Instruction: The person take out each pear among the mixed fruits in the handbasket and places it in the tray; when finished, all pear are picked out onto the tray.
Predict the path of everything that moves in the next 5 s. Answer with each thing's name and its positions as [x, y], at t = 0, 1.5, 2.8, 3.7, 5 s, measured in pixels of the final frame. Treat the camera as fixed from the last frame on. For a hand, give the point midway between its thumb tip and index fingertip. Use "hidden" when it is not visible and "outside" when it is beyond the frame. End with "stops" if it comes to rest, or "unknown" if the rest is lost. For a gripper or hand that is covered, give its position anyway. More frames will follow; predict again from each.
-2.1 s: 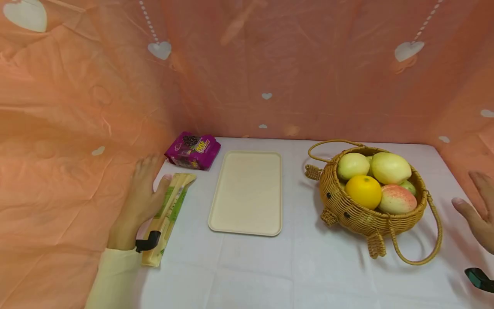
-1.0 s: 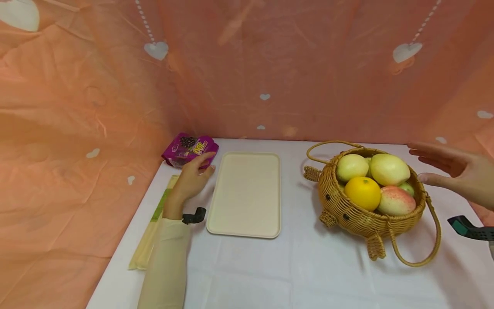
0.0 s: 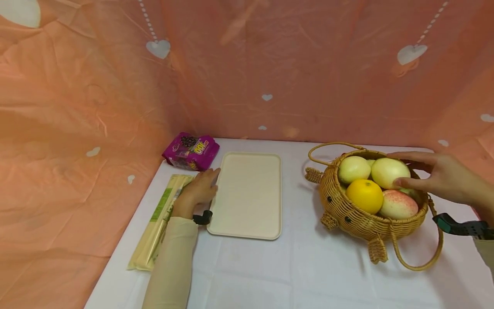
pale yellow pear: [391, 173] [368, 163] [244, 145] [232, 159] [235, 163]
right hand: [390, 172] [370, 167] [239, 144] [227, 156] [249, 175]

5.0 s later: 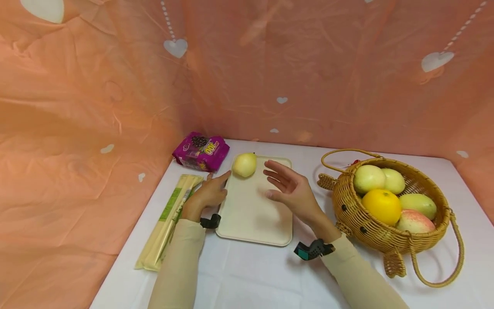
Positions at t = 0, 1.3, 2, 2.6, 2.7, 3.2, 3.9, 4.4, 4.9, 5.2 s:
pale yellow pear: [369, 179] [369, 179] [369, 179] [370, 178] [370, 178] [370, 178] [370, 178] [396, 170] [375, 184] [330, 178]
right hand: [263, 178] [399, 186] [375, 172] [362, 174] [360, 174] [361, 174] [360, 173] [394, 164] [375, 183] [331, 176]

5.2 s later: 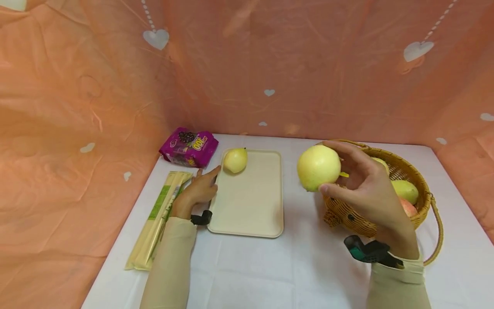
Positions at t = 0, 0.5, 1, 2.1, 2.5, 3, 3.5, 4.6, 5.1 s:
pale yellow pear: [319, 168] [272, 152] [257, 160] [255, 159] [259, 159] stops
right hand: [320, 167] [270, 150] [254, 158] [253, 154] [257, 155] [260, 163] [313, 197] [389, 187] [385, 196]

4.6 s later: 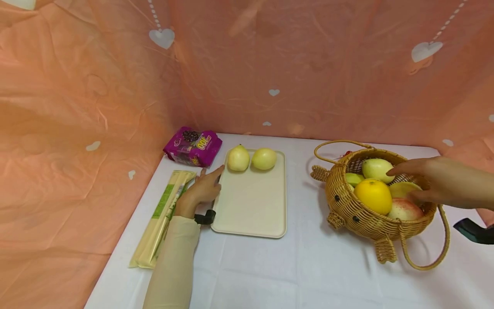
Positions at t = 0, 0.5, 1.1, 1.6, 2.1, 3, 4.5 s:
right hand: [394, 188] [391, 197] [392, 200] [392, 198] [396, 194] [400, 198] [401, 188]

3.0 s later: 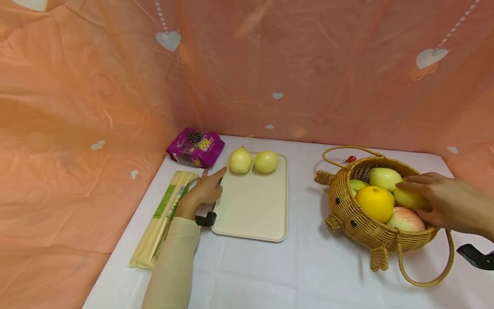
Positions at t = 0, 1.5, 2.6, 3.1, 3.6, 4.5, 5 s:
pale yellow-green pear: [411, 197] [400, 194] [269, 174] [246, 167] [241, 178] [237, 184] [235, 181]
right hand: [403, 205] [404, 194] [269, 172] [245, 164] [241, 174] [235, 181] [235, 179]

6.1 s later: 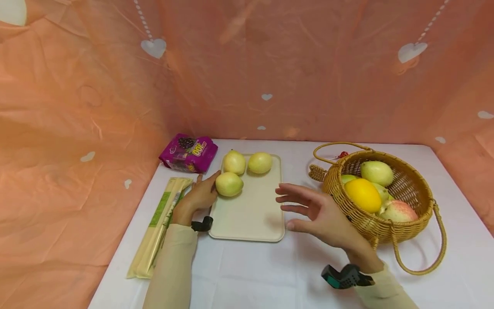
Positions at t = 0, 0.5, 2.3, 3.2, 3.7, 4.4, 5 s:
right hand: [280, 205] [389, 206] [362, 201] [366, 194] [368, 190] [376, 183] [382, 184]

